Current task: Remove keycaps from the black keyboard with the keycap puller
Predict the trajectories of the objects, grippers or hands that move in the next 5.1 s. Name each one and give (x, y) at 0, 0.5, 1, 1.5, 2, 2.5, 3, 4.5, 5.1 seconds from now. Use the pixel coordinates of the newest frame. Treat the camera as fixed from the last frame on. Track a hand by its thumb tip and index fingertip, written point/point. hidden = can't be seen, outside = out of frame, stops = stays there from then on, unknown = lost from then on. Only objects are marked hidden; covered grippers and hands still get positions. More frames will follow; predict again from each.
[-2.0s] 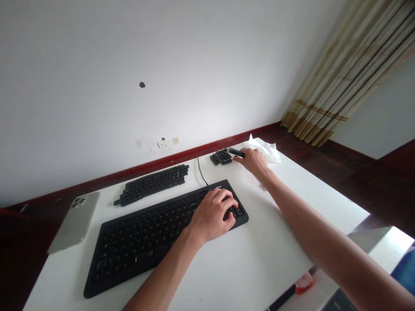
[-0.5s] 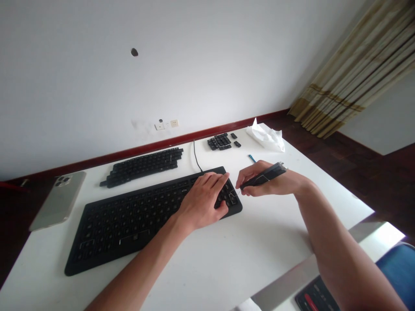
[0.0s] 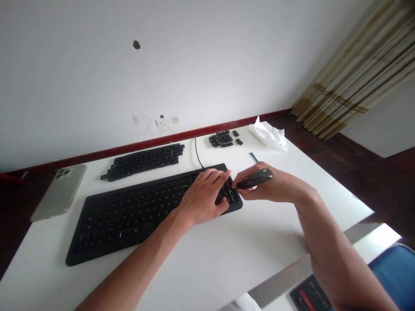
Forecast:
black keycap puller: (255, 179) (247, 187) (263, 178) (246, 152) (240, 166) (231, 151) (179, 171) (163, 206) (165, 202)
left hand: (225, 197)/(234, 174) (224, 197)/(234, 175) (225, 196)/(235, 175) (224, 197)/(235, 176) (221, 225)/(229, 198) (188, 237)/(192, 209) (159, 200)/(161, 197) (156, 210)/(161, 177) (162, 210)/(164, 187)
right hand: (242, 194)/(237, 193) (230, 199)/(230, 197) (249, 195)/(240, 193) (239, 167)/(243, 172) (241, 168)/(239, 166) (228, 157)/(221, 157) (176, 172)/(176, 171) (174, 214)/(167, 221) (170, 208)/(163, 213)

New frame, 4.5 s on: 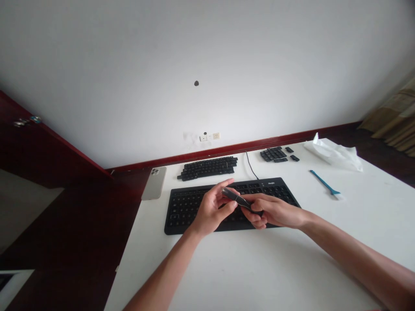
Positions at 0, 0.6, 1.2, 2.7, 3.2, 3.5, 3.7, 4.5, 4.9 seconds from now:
black keycap puller: (241, 201) (241, 199) (241, 201) (242, 214) (246, 207) (246, 202) (245, 200) (239, 196) (241, 197)
left hand: (239, 202)/(235, 179) (239, 205)/(240, 187) (238, 206)/(244, 191) (239, 217)/(243, 212) (240, 212)/(248, 207) (237, 206)/(244, 199) (238, 204)/(241, 198) (241, 203)/(237, 197) (240, 201)/(240, 195)
right hand: (251, 210)/(245, 214) (246, 204)/(237, 209) (245, 206)/(244, 211) (249, 227)/(246, 222) (249, 213)/(246, 214) (245, 206)/(240, 201) (245, 206)/(240, 193) (248, 195)/(240, 187) (246, 201)/(240, 193)

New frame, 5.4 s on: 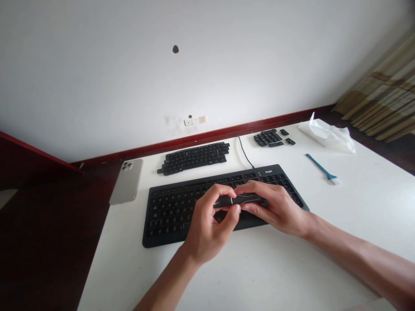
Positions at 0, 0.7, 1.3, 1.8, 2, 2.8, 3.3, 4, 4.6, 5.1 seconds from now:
black keycap puller: (239, 200) (240, 200) (241, 196) (242, 193) (243, 195) (247, 196) (247, 197) (244, 187) (247, 184) (252, 187)
left hand: (239, 206)/(236, 200) (239, 206)/(236, 200) (240, 208)/(238, 187) (234, 196)/(243, 204) (233, 199)/(246, 198) (237, 200)/(250, 199) (239, 200)/(249, 185) (240, 199)/(238, 189) (232, 196)/(230, 191) (246, 219)/(234, 177)
right hand: (243, 207)/(235, 195) (244, 205)/(244, 195) (244, 203)/(245, 189) (247, 198)/(240, 176) (247, 200)/(239, 177) (243, 212)/(230, 190) (244, 213)/(236, 204) (246, 197)/(237, 183) (250, 188)/(241, 182) (256, 183)/(246, 161)

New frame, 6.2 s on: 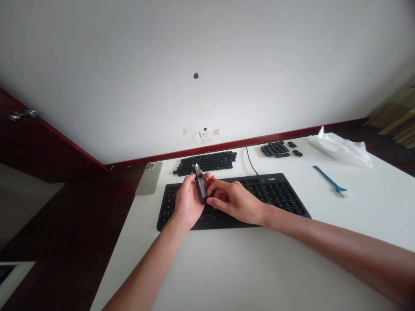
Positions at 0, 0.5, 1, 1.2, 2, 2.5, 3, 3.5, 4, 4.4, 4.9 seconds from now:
black keycap puller: (200, 184) (203, 192) (208, 195) (209, 198) (206, 196) (212, 202) (217, 205) (220, 207) (220, 206) (213, 202) (215, 205)
left hand: (198, 171)/(201, 173) (204, 173)/(203, 182) (204, 173)/(212, 190) (207, 173)/(212, 192) (206, 174)/(207, 193) (217, 185)/(212, 209) (228, 197)/(215, 225) (234, 204)/(224, 226) (233, 201)/(226, 222) (216, 185)/(213, 206) (213, 180)/(216, 203)
right hand: (208, 201)/(211, 200) (211, 210)/(207, 184) (215, 215)/(204, 174) (216, 216)/(206, 179) (218, 216)/(204, 177) (214, 222)/(206, 186) (217, 216)/(216, 196) (221, 218)/(222, 207) (222, 217)/(223, 211) (218, 226)/(214, 196) (224, 227)/(218, 203)

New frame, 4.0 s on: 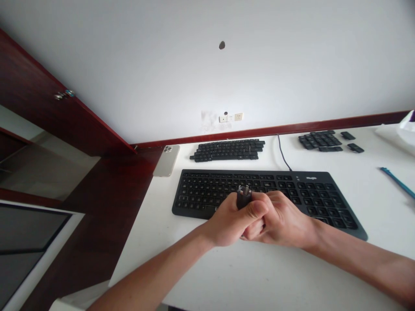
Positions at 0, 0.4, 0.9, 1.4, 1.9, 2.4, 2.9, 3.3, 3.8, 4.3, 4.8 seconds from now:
black keycap puller: (244, 206) (233, 198) (236, 201) (206, 177) (218, 184) (223, 182) (223, 184) (224, 186) (225, 187) (229, 188) (228, 188)
left hand: (266, 205)/(250, 226) (243, 181)/(233, 203) (238, 174)/(237, 199) (199, 150)/(209, 174) (208, 155)/(218, 179) (213, 156)/(231, 165) (212, 157)/(233, 168) (210, 158)/(234, 171) (214, 159)/(236, 175) (215, 158)/(238, 173) (219, 164)/(242, 177)
right hand: (243, 217)/(246, 210) (235, 223)/(234, 190) (244, 226)/(240, 199) (228, 215)/(233, 193) (231, 206)/(246, 217) (236, 197)/(240, 216) (235, 199)/(240, 219) (235, 207)/(244, 226) (239, 208)/(254, 224) (240, 207)/(251, 222) (239, 205)/(257, 219)

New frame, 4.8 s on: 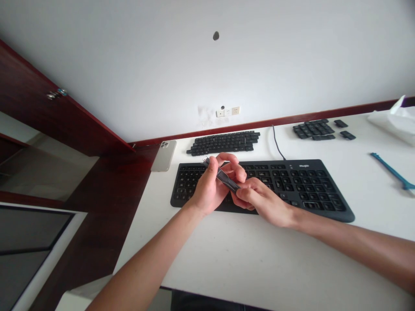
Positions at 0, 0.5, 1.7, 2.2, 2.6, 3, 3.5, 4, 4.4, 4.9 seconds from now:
black keycap puller: (223, 177) (224, 176) (241, 180) (243, 177) (248, 167) (245, 174) stops
left hand: (213, 153)/(236, 166) (213, 150)/(237, 160) (229, 160)/(256, 163) (230, 159)/(254, 165) (259, 195)/(231, 141) (254, 197)/(249, 161) stops
right hand: (234, 193)/(251, 205) (233, 190)/(245, 207) (238, 176)/(242, 194) (239, 170)/(241, 190) (245, 160)/(243, 177) (242, 166)/(246, 189) (242, 167)/(244, 190) (243, 166)/(244, 187) (242, 165)/(243, 184) (239, 164)/(242, 188)

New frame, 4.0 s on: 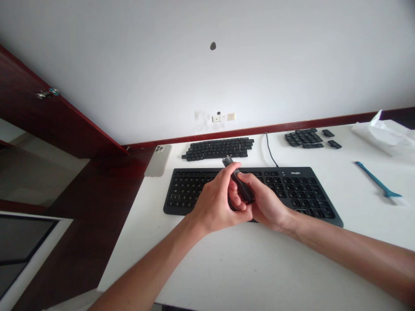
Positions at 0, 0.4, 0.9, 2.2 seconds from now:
left hand: (245, 206)/(241, 165) (248, 207)/(242, 166) (246, 205)/(242, 165) (241, 194)/(235, 162)
right hand: (236, 173)/(237, 194) (236, 172)/(237, 192) (232, 171)/(235, 195) (231, 169)/(229, 182)

